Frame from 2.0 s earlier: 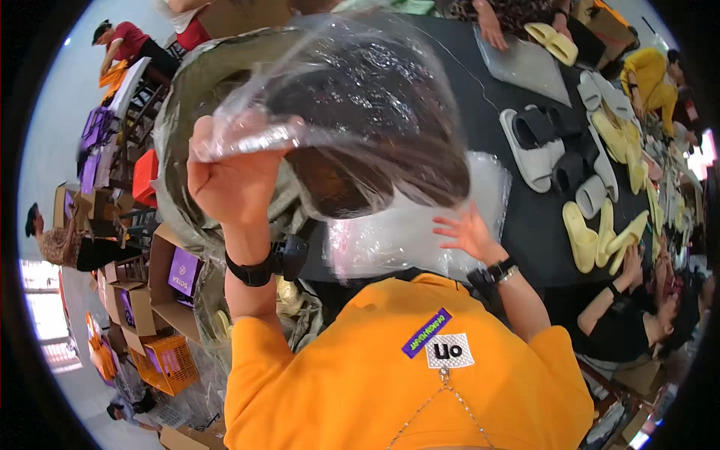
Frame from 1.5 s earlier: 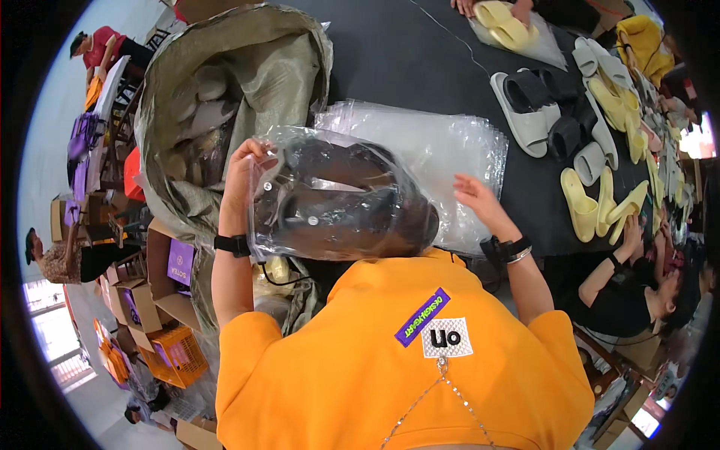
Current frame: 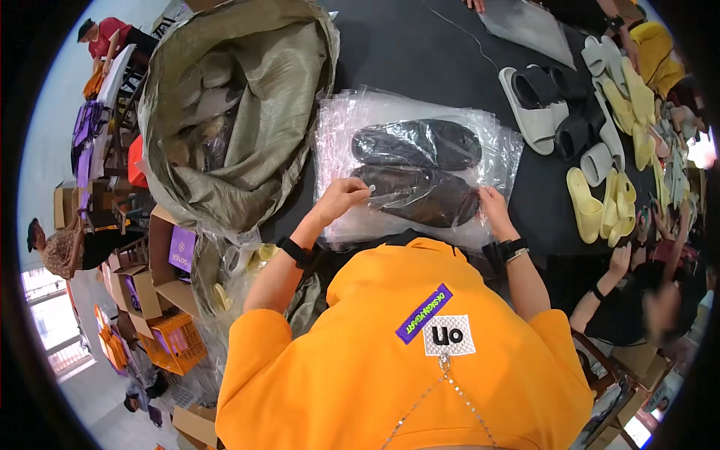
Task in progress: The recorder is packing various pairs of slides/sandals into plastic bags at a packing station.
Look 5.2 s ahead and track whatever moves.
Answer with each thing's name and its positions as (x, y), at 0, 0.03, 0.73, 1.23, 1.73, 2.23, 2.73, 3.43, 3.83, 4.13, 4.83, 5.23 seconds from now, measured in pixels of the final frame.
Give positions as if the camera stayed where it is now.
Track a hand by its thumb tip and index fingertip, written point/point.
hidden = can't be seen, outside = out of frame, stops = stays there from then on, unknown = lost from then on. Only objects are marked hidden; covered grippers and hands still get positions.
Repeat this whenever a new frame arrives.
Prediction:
pair of black slides: (416, 171) (417, 171) (411, 173) (369, 169) (248, 120) (405, 145) (433, 154) (399, 165) (314, 137) (328, 131) (298, 125) (438, 154)
clear plastic bag: (405, 169) (406, 169) (413, 172) (418, 172) (420, 174) (429, 175) (424, 176) (428, 178) (429, 178) (435, 177) (413, 173) (406, 171)
left hand: (365, 185)/(366, 181) (362, 185)/(364, 181) (394, 177)/(399, 161) (364, 181)/(367, 164) (239, 143)/(240, 124) (404, 145)/(409, 134) (437, 150)/(445, 139) (394, 169)/(402, 155) (296, 143)/(293, 129) (305, 138)/(305, 122) (282, 136)/(282, 119) (427, 163)/(427, 148)
right hand: (480, 189)/(475, 191) (481, 188)/(475, 192) (480, 195)/(477, 194) (496, 193)/(492, 197) (490, 193)/(498, 184) (471, 216)/(471, 214) (472, 214)/(470, 211) (477, 202)/(476, 183) (488, 208)/(487, 185) (501, 243)/(502, 224) (488, 200)/(487, 181) (443, 226)/(458, 191)

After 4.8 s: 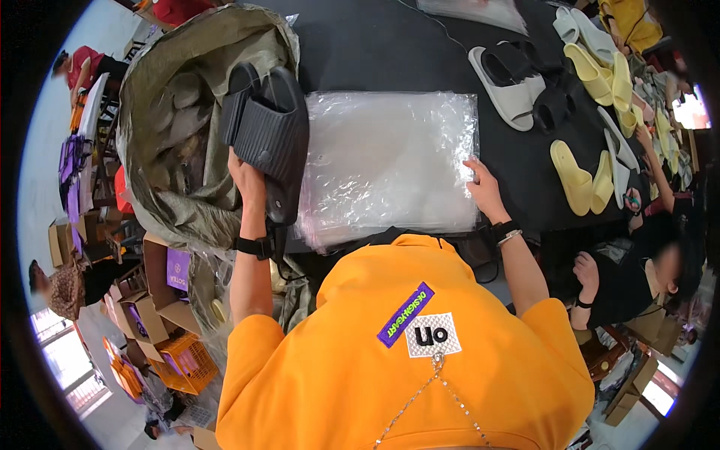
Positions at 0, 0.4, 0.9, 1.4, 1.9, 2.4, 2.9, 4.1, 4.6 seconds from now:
pair of black slides: (267, 135) (412, 144) (285, 114) (410, 148) (343, 95) (432, 136) (549, 92) (557, 114) (557, 114)
pair of white slides: hidden hidden hidden hidden hidden hidden hidden (198, 123) (173, 108)
clear plastic bag: hidden hidden hidden hidden hidden hidden hidden (195, 127) (167, 112)
left hand: (252, 148)/(250, 131) (401, 155)/(399, 139) (267, 118)/(266, 109) (415, 142)/(418, 133) (329, 111)/(332, 92) (399, 151)/(410, 126) (375, 196)/(378, 178) (175, 139)/(188, 151) (128, 139)/(133, 129)
right hand: (470, 184)/(467, 165) (427, 216)/(438, 178) (422, 220)/(437, 174) (421, 222)/(435, 183) (439, 194)/(454, 157) (479, 170)/(488, 143) (533, 126)/(558, 118) (442, 217)/(437, 193) (440, 214)/(436, 192)

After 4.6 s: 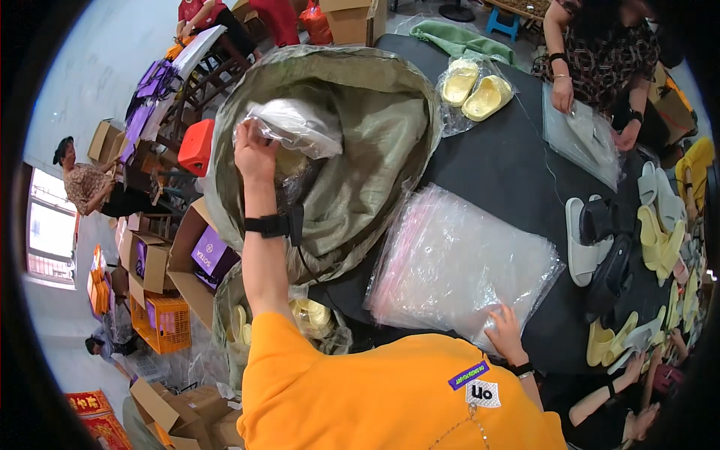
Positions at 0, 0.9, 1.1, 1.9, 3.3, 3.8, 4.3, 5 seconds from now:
pair of white slides: (302, 127) (486, 259) (485, 259) (484, 260) (420, 253) (393, 195) (458, 228) (435, 244)
clear plastic bag: (292, 127) (470, 258) (469, 258) (472, 261) (462, 272) (469, 280) stops
left hand: (239, 128)/(249, 122) (400, 238)/(402, 238) (418, 249)/(414, 245) (471, 263)/(491, 243) (413, 255)/(420, 247) (364, 217)/(368, 186) (459, 226)/(464, 220) (429, 249)/(439, 243)
right hand: (487, 332)/(492, 313) (511, 311)/(522, 297) (511, 311)/(520, 297) (515, 307)/(514, 302) (516, 321)/(511, 322) (518, 322)/(525, 307) (499, 327)/(498, 318) (503, 330)/(504, 320)

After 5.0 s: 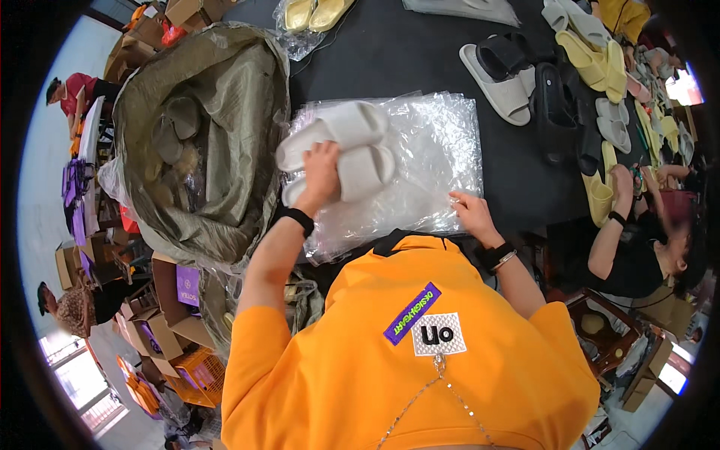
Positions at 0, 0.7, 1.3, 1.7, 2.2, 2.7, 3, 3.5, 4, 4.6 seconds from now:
pair of white slides: (335, 154) (364, 166) (311, 164) (413, 156) (318, 126) (390, 130) (365, 124) (363, 109) (424, 148) (555, 71)
left hand: (332, 161)/(338, 151) (363, 180)/(369, 168) (310, 170)/(312, 160) (415, 153)/(420, 143) (317, 131)/(316, 120) (393, 132)/(396, 124) (368, 126)/(369, 119) (360, 117)/(366, 110) (387, 208)/(385, 175) (387, 210)/(383, 180)
right hand: (457, 204)/(452, 194) (478, 184)/(475, 176) (460, 204)/(457, 188) (451, 214)/(448, 208) (468, 217)/(462, 200) (465, 229)/(457, 214) (443, 215)/(440, 191) (428, 180)/(439, 147) (459, 158)/(461, 145) (528, 110)/(546, 101)

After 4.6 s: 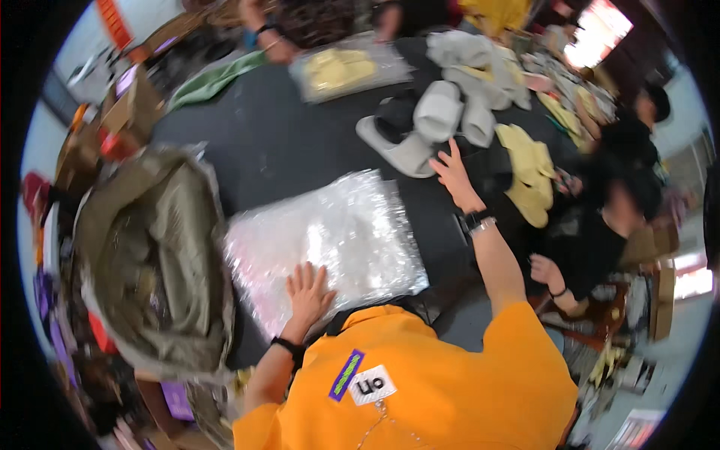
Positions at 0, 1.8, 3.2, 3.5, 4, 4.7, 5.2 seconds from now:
pair of yellow slides: hidden (149, 283) (274, 300) (309, 272) (310, 264) (308, 260) (312, 278)
clear plastic bag: hidden (152, 291) (242, 283) (296, 263) (308, 262) (309, 263) (298, 280)
left hand: (335, 293)/(324, 267) (165, 292)/(155, 286) (129, 257)/(145, 241) (220, 224)/(230, 219) (242, 278)/(229, 270) (229, 297)/(244, 285) (296, 299)/(293, 274)
right hand: (433, 164)/(449, 146) (339, 258)/(336, 223) (328, 249)/(322, 222) (351, 209)/(334, 214) (357, 240)/(359, 228) (368, 254)/(366, 249) (364, 267)/(359, 257)

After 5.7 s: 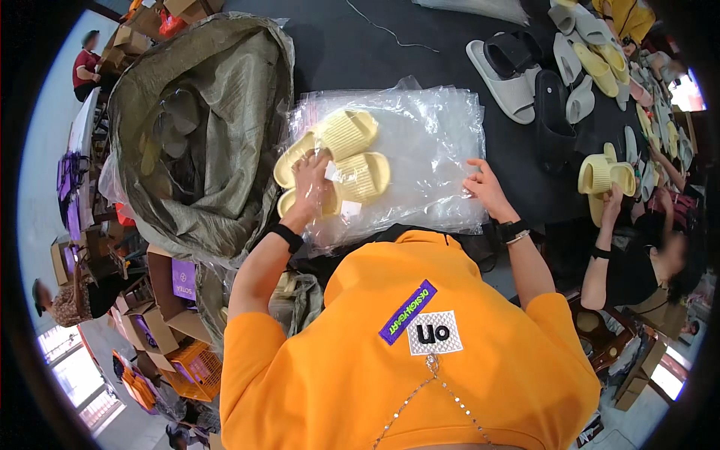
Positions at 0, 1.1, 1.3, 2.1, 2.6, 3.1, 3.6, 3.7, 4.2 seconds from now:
pair of yellow slides: (332, 166) (241, 138) (318, 108) (370, 122) (306, 177) (408, 149) (354, 105) (365, 113) (418, 170)
clear plastic bag: (382, 169) (389, 163) (403, 166) (397, 167) (396, 164) (385, 165) (399, 168) (396, 160) (396, 160)
left hand: (325, 177)/(332, 158) (233, 139)/(232, 128) (295, 119)/(289, 102) (372, 134)/(370, 124) (299, 178)/(296, 171) (405, 155)/(408, 145) (359, 109)/(357, 99) (370, 116)/(370, 105) (416, 181)/(421, 171)
right hand: (462, 183)/(463, 164) (463, 190)/(462, 176) (450, 198)/(449, 181) (443, 203)/(438, 189) (445, 196)/(441, 178) (448, 212)/(445, 204) (449, 210)/(447, 205) (452, 202)/(452, 196) (467, 175)/(477, 147)

